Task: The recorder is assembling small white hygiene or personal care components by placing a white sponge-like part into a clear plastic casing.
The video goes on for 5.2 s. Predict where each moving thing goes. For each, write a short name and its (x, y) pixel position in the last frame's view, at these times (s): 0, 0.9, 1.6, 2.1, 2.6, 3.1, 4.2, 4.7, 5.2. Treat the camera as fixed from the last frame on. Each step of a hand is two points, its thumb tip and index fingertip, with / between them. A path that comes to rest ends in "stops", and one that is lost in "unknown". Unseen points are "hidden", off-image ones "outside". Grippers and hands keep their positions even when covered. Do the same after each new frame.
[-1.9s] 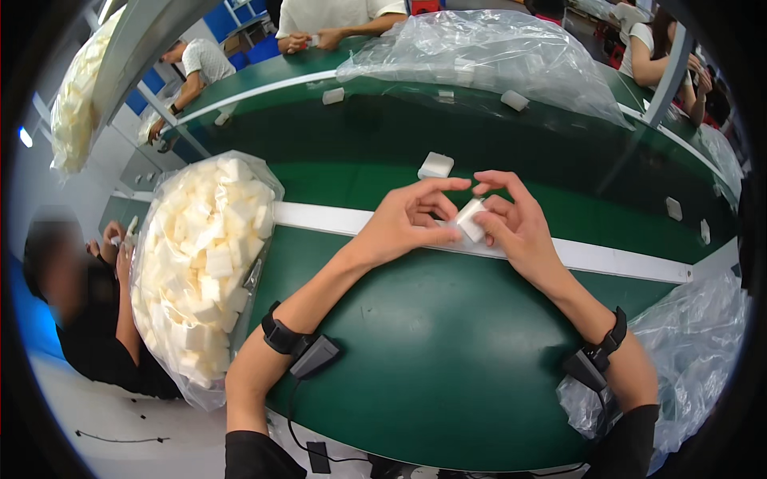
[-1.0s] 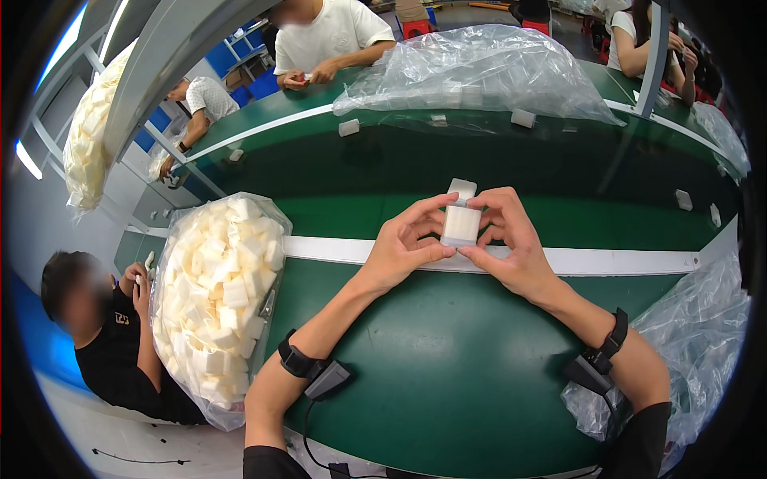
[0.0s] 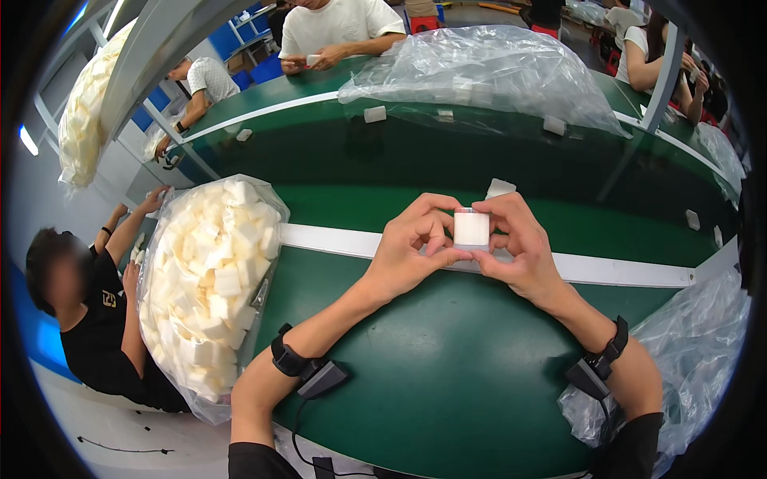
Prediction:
white charger block in clear casing: (471, 229) (469, 231) (460, 233) (501, 165) stops
white charger block: hidden hidden hidden hidden hidden hidden (313, 160) (463, 202) (433, 192)
clear plastic casing: hidden hidden hidden hidden hidden hidden hidden (661, 382) (475, 206)
left hand: (459, 252)/(429, 252) (466, 257)/(465, 209) (458, 256)/(459, 220) (425, 214)/(407, 176) (367, 184)/(374, 183) (276, 176)/(261, 166) (309, 169)/(296, 157) (469, 214)/(471, 187) (426, 190)/(431, 173)
right hand: (475, 254)/(474, 208) (478, 256)/(476, 210) (473, 256)/(468, 215) (480, 250)/(492, 208) (596, 447)/(606, 437) (678, 406)/(679, 401) (703, 379)/(712, 359) (656, 410)/(662, 377) (482, 208)/(470, 192)

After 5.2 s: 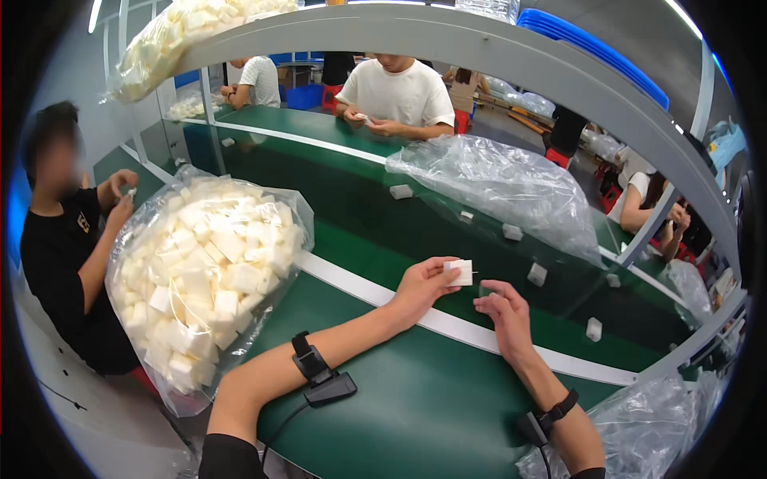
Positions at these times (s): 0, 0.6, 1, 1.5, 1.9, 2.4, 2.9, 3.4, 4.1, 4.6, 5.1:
white charger block: (458, 273) (462, 286) (460, 288) (457, 286) (459, 293) (458, 293) (480, 296) (479, 300) (476, 300) (474, 293) (472, 299)
left hand: (455, 270)/(459, 258) (461, 283)/(465, 274) (463, 285)/(466, 278) (463, 288)/(460, 278) (464, 285)/(462, 284) (464, 289)/(462, 284) (466, 295)/(465, 284) (462, 300)/(463, 289) (460, 300)/(463, 292) (459, 288)/(461, 268) (459, 295)/(464, 288)
right hand: (492, 295)/(485, 281) (494, 292)/(488, 281) (494, 291)/(488, 279) (489, 296)/(485, 281) (486, 297)/(487, 280) (480, 300)/(480, 284) stops

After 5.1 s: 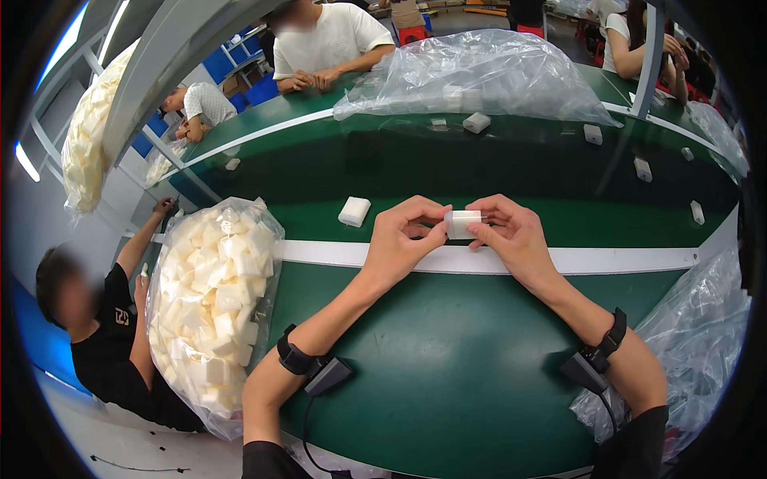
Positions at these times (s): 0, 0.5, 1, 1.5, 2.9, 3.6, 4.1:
white charger block: (464, 224) (465, 233) (455, 237) (458, 225) (463, 231) (463, 224) (463, 225)
clear plastic casing: (467, 224) (468, 231) (455, 236) (459, 223) (463, 230) (463, 223) (463, 224)
left hand: (446, 225)/(451, 213) (444, 238)/(448, 225) (451, 261)/(448, 221) (450, 252)/(454, 196) (458, 254)/(425, 250) (458, 248)/(457, 203) (451, 253)/(454, 205)
right hand: (472, 224)/(468, 213) (471, 232)/(468, 219) (459, 258)/(459, 213) (462, 250)/(464, 205) stops

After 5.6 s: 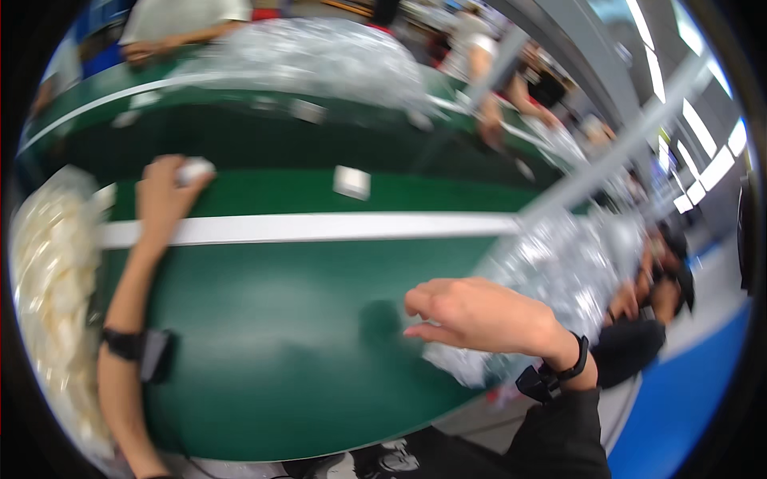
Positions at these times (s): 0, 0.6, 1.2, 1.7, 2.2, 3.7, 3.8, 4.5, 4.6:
white charger block: (195, 171) (195, 152) (218, 159) (222, 161) (247, 170) (253, 195) stops
clear plastic casing: hidden hidden hidden (290, 200) (293, 183) (279, 190) stops
left hand: (207, 175)/(189, 159) (196, 154)/(195, 147) (211, 165)/(211, 152) (230, 181)/(228, 146) (249, 185)/(254, 170) (256, 191)/(252, 188) stops
right hand: (419, 332)/(432, 312) (551, 315)/(555, 319) (520, 325)/(536, 309) (277, 215)/(280, 189) (289, 187)/(285, 166) (277, 198)/(274, 178) stops

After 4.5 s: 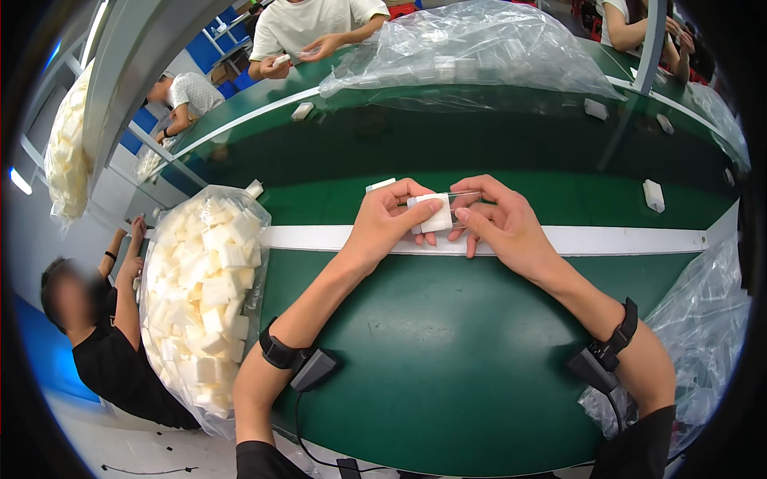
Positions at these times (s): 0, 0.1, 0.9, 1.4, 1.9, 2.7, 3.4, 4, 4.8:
white charger block: (430, 212) (433, 210) (458, 198) (460, 205) (462, 199) (464, 207) (458, 192) (460, 204) (457, 227)
clear plastic casing: (465, 205) (467, 202) (473, 199) (464, 204) (466, 199) (467, 207) (462, 192) (463, 204) (457, 226)
left hand: (435, 202)/(434, 205) (438, 201)/(436, 203) (445, 208)/(444, 182) (444, 228)/(441, 181) (447, 222)/(448, 179) (439, 217)/(444, 206) (446, 211)/(446, 174) (438, 208)/(443, 191) (447, 253)/(449, 204)
right hand: (461, 212)/(453, 195) (464, 208)/(456, 191) (465, 213)/(461, 177) (458, 230)/(458, 184) (467, 215)/(461, 184) (467, 213)/(463, 199) (463, 209)/(457, 183) (465, 206)/(466, 192) (458, 226)/(463, 189)

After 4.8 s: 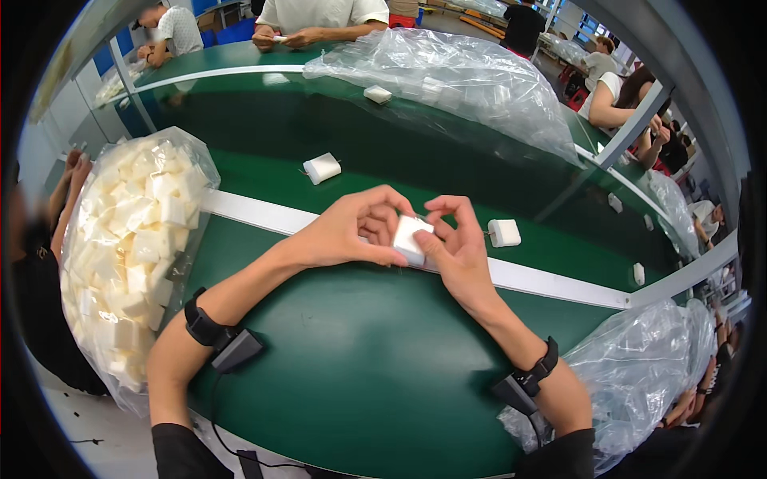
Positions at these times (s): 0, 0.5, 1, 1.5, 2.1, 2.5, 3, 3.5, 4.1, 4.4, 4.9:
white charger block: (412, 239) (420, 232) (435, 217) (422, 214) (432, 222) (436, 222) (438, 215) (390, 150) stops
clear plastic casing: (412, 238) (420, 231) (436, 215) (423, 212) (433, 221) (436, 221) (437, 214) (390, 150) stops
white charger block: hidden hidden hidden hidden (218, 165) (218, 165) (218, 165) (218, 165) (264, 159) (353, 164) (372, 188)
left hand: (399, 261)/(409, 216) (409, 250)/(409, 215) (409, 245)/(424, 185) (409, 247)/(415, 189) (410, 246)/(414, 208) (411, 246)/(410, 213) (406, 237)/(423, 192) (370, 196)/(358, 126) (254, 164)/(260, 141) (351, 168)/(358, 148) (365, 194)/(375, 174)
right hand: (414, 239)/(425, 206) (411, 255)/(417, 207) (418, 246)/(433, 192) (415, 247)/(421, 193) (418, 246)/(423, 197) (420, 245)/(427, 198) (422, 242)/(430, 187) (429, 232)/(433, 197) (518, 416)/(535, 415) (595, 422)/(605, 406) (625, 357)/(637, 343)

